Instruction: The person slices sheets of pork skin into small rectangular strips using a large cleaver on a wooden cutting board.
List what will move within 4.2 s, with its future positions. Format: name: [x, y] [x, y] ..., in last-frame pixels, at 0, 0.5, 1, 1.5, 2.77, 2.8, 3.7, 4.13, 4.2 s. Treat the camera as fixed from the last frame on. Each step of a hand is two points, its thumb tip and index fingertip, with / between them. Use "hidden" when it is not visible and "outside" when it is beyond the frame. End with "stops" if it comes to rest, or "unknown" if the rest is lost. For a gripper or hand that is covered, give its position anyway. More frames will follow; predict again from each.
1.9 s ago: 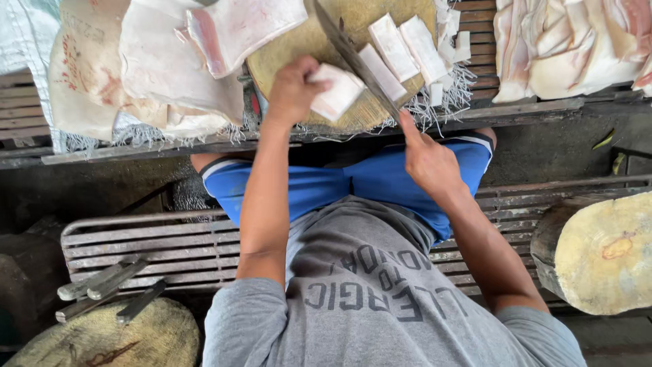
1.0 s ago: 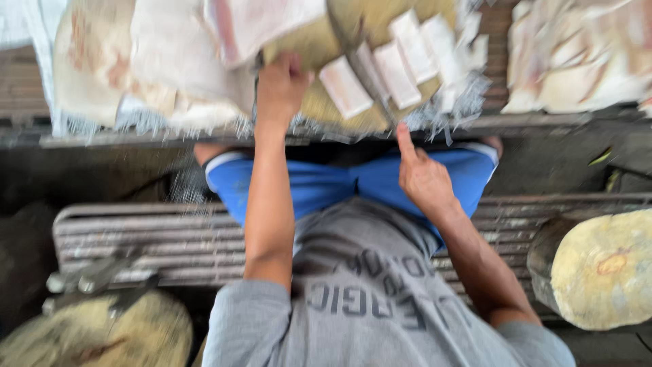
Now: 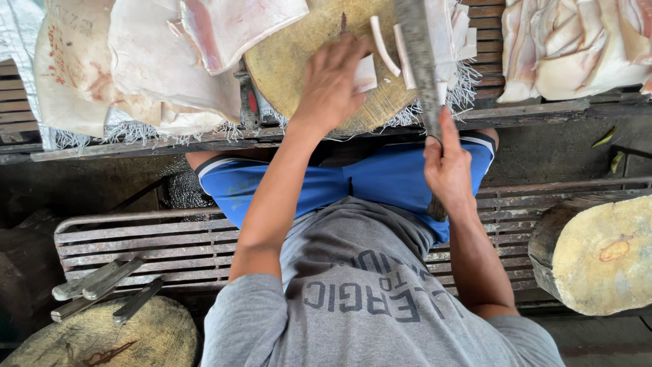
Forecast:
large steel cleaver: [426, 82] [476, 77] [476, 79] [407, 78] [496, 84] [492, 85] [394, 83] [400, 87] [400, 87]
long white pork skin strip: hidden hidden hidden [281, 21] outside outside [266, 34] stops
left hand: [355, 96]/[365, 44] [400, 68]/[455, 28] [408, 52]/[425, 23] [282, 50]/[262, 22] [424, 8]/outside [399, 6]/outside [358, 106]/[354, 66] [347, 117]/[349, 96] [347, 118]/[350, 98]
right hand: [434, 141]/[450, 107] [463, 133]/[488, 103] [462, 129]/[487, 99] [408, 131]/[426, 93] [472, 137]/[503, 107] [469, 137]/[500, 107] [415, 149]/[422, 116] [434, 164]/[448, 132] [428, 167]/[432, 132]

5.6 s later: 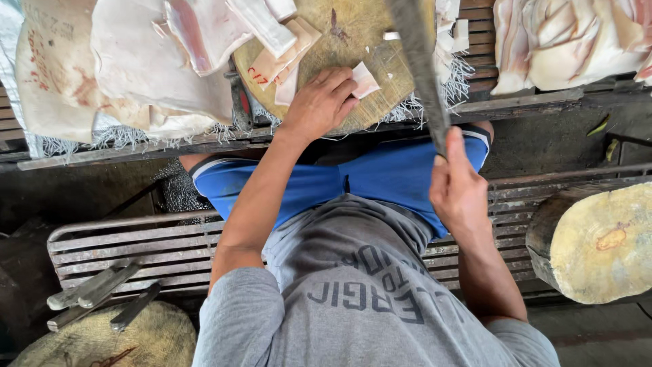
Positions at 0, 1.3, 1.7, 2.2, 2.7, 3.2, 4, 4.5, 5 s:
large steel cleaver: [428, 87] [450, 75] [421, 73] [411, 79] [400, 79] [446, 85] [418, 80] [395, 105] [391, 76]
long white pork skin strip: [265, 25] [346, 24] [384, 64] [383, 67] [377, 74] [383, 71] [378, 76] [371, 84] [369, 78]
left hand: [355, 108]/[353, 91] [333, 48]/[335, 22] [361, 96]/[362, 66] [356, 98]/[356, 73] [360, 98]/[357, 78] [370, 101]/[360, 77] [374, 92]/[370, 65] [360, 99]/[353, 83] [368, 104]/[355, 69]
right hand: [443, 166]/[458, 138] [453, 139]/[471, 104] [436, 144]/[449, 109] [437, 154]/[442, 121] [430, 153]/[435, 122] [441, 156]/[459, 128] [438, 158]/[450, 125] [430, 181]/[430, 148] [416, 148]/[421, 112]

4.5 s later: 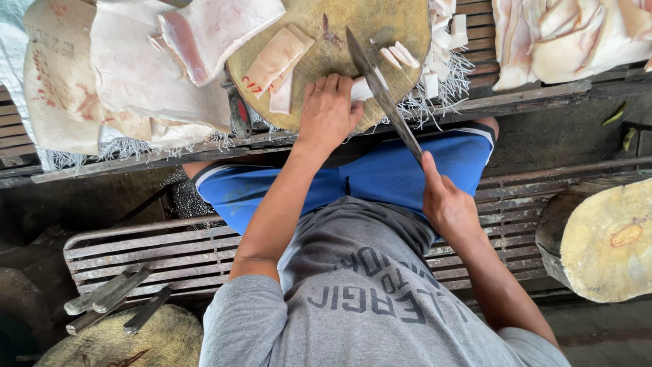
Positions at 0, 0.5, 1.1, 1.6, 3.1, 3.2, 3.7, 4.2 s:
large steel cleaver: [389, 107] [382, 79] [368, 92] [368, 111] [407, 80] [406, 83] [383, 83] [465, 81]
tan pork skin strip with red stamp: [277, 60] [277, 60] [277, 60] [289, 54] [282, 59] stops
pale pork skin strip: hidden hidden hidden hidden [362, 80] [364, 81] [353, 91] [359, 82]
left hand: [354, 103]/[345, 87] [361, 107]/[346, 73] [347, 114]/[335, 81] [313, 82]/[285, 50] [352, 106]/[349, 71] [352, 103]/[348, 73] [340, 115]/[335, 92] [346, 104]/[342, 83]
right hand: [427, 183]/[426, 149] [411, 150]/[414, 115] [409, 166]/[408, 134] [415, 176]/[415, 145] [427, 150]/[437, 116] [427, 153]/[438, 120] [426, 158]/[431, 147] [443, 153]/[466, 126]

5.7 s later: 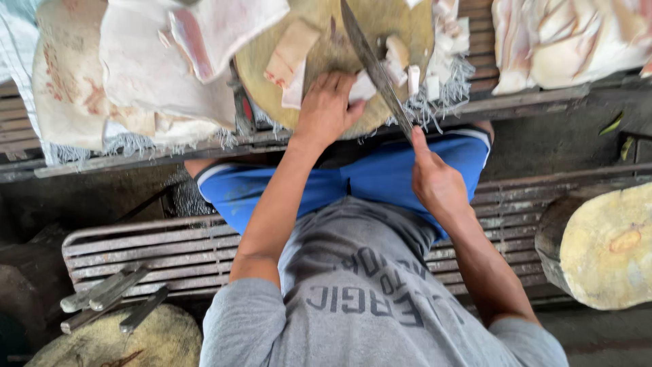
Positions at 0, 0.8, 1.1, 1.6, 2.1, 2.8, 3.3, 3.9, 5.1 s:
large steel cleaver: [383, 84] [401, 85] [452, 99] [403, 88] [459, 48] [433, 67] [414, 84] [397, 70] [367, 86]
tan pork skin strip with red stamp: [291, 52] [291, 52] [291, 52] [291, 52] [327, 39] [375, 67] [361, 78] [363, 71] [346, 88]
left hand: [361, 97]/[352, 74] [364, 99]/[354, 80] [363, 105]/[341, 80] [339, 80]/[323, 62] [328, 69]/[313, 24] [359, 97]/[358, 79] [356, 96]/[353, 77] [352, 105]/[348, 81] [354, 113]/[343, 90]
right hand: [422, 160]/[423, 125] [431, 156]/[437, 126] [434, 172]/[448, 144] [429, 168]/[436, 136] [462, 120]/[478, 84] [450, 145]/[467, 113] [442, 152]/[447, 120] [426, 153]/[428, 119] [414, 167]/[409, 133]

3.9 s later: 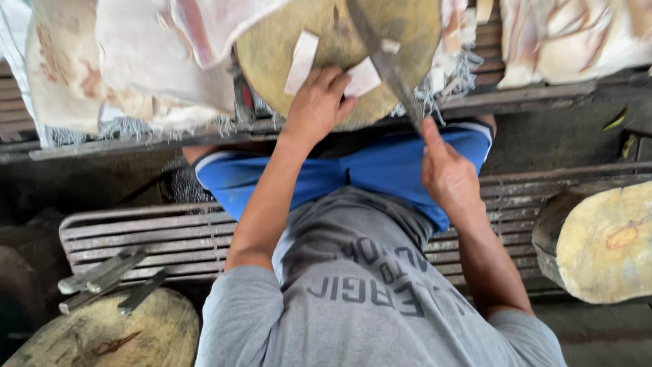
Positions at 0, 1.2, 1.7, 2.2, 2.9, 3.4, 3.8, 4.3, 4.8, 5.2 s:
large steel cleaver: [394, 76] [365, 92] [375, 111] [428, 70] [440, 89] [407, 89] [373, 103] [369, 109] [458, 21] [428, 47]
pork skin sheet with pink meaty edge: [222, 20] [222, 20] [222, 20] [222, 20] [222, 20] [222, 20] [222, 20] [222, 20] [193, 12] outside
tan pork skin strip with red stamp: [360, 79] [347, 94] hidden hidden hidden hidden hidden hidden hidden hidden
narrow white pork skin strip: [302, 62] [302, 62] [303, 77] [366, 82] [358, 89] [353, 95] [353, 103] hidden hidden hidden
left hand: [350, 110]/[346, 87] [352, 119]/[341, 96] [305, 102]/[284, 76] [353, 106]/[351, 78] [348, 109]/[343, 93] [354, 110]/[342, 93] [352, 118]/[344, 96] [273, 58]/[268, 41] [242, 3]/outside [234, 14]/outside
right hand: [423, 158]/[425, 124] [412, 172]/[406, 138] [424, 173]/[421, 143] [444, 144]/[459, 112] [447, 161]/[464, 132] [435, 170]/[445, 140] [417, 175]/[415, 145] [423, 167]/[416, 137] [463, 90]/[481, 52] [399, 106]/[430, 75]

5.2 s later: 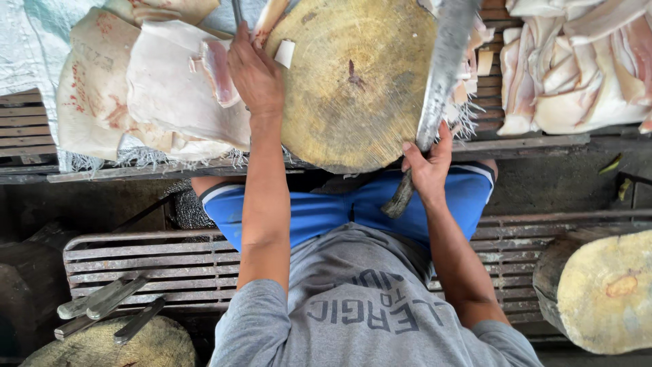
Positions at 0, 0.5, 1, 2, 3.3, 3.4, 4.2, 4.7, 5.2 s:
large steel cleaver: [438, 92] [440, 82] [442, 103] [403, 106] [380, 98] [379, 87] [391, 121] [390, 115] [391, 127]
pork skin sheet with pink meaty edge: [232, 56] [237, 45] [281, 52] [339, 119] [341, 107] [343, 102] [352, 129] [352, 135] [344, 130]
left hand: [256, 47]/[243, 25] [247, 43]/[237, 18] [281, 57]/[272, 35] [332, 108]/[328, 89] [353, 96]/[342, 74] [353, 92]/[348, 73] [357, 105]/[356, 95] [351, 108]/[349, 103] [342, 107]/[342, 99]
right hand: [407, 143]/[438, 116] [401, 125]/[432, 100] [421, 142]/[446, 114] [423, 173]/[432, 141] [402, 168]/[406, 132] [397, 151]/[403, 112] [412, 177]/[416, 142] [419, 187]/[422, 154] [428, 198]/[427, 164]

